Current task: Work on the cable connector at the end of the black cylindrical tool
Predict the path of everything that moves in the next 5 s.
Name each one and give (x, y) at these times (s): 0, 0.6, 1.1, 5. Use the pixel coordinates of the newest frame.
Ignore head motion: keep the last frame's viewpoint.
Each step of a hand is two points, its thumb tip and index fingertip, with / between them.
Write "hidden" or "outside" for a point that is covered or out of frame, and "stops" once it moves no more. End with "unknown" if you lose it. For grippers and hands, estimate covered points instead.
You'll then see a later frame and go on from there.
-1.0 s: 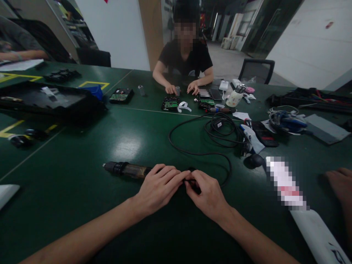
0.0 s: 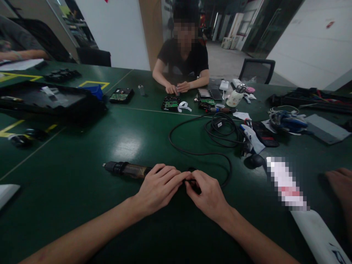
black cylindrical electric screwdriver: (141, 172) (142, 172) (141, 173) (145, 179)
black cable with connector: (190, 183) (190, 183) (190, 183) (198, 194)
left hand: (180, 182)/(190, 173) (179, 184)/(190, 172) (180, 182)/(188, 172) (181, 194)/(188, 186)
right hand: (189, 182)/(189, 182) (189, 182)/(189, 182) (189, 182)/(187, 182) (250, 167)/(244, 180)

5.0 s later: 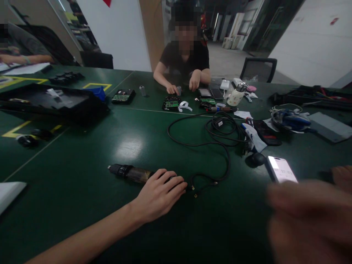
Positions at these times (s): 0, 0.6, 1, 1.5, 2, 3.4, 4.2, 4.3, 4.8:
black cylindrical electric screwdriver: (145, 177) (136, 174) stops
black cable with connector: (198, 192) (191, 183) (190, 178) (190, 180) stops
left hand: (182, 192)/(188, 184) (178, 183)/(181, 176) (178, 183)/(181, 176) (178, 184)/(180, 177) (178, 184)/(182, 177) (179, 184)/(183, 176) (179, 183)/(181, 176) (179, 184)/(183, 176) (178, 184)/(183, 178)
right hand: (250, 164)/(243, 177) (196, 184)/(193, 184) (190, 179)/(186, 176) (192, 182)/(186, 178) (190, 182)/(186, 179) (190, 184)/(187, 182) stops

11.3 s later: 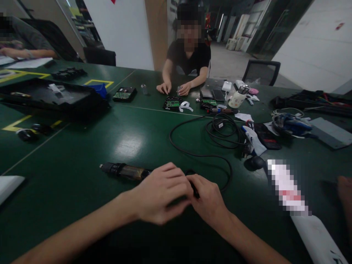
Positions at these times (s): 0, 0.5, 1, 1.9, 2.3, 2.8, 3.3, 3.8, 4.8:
left hand: (186, 217)/(191, 212) (178, 186)/(184, 184) (178, 187)/(184, 182) (177, 187)/(184, 182) (178, 186)/(185, 181) (178, 187)/(188, 178) (178, 187)/(191, 175) (179, 187)/(191, 176) (178, 187)/(194, 172)

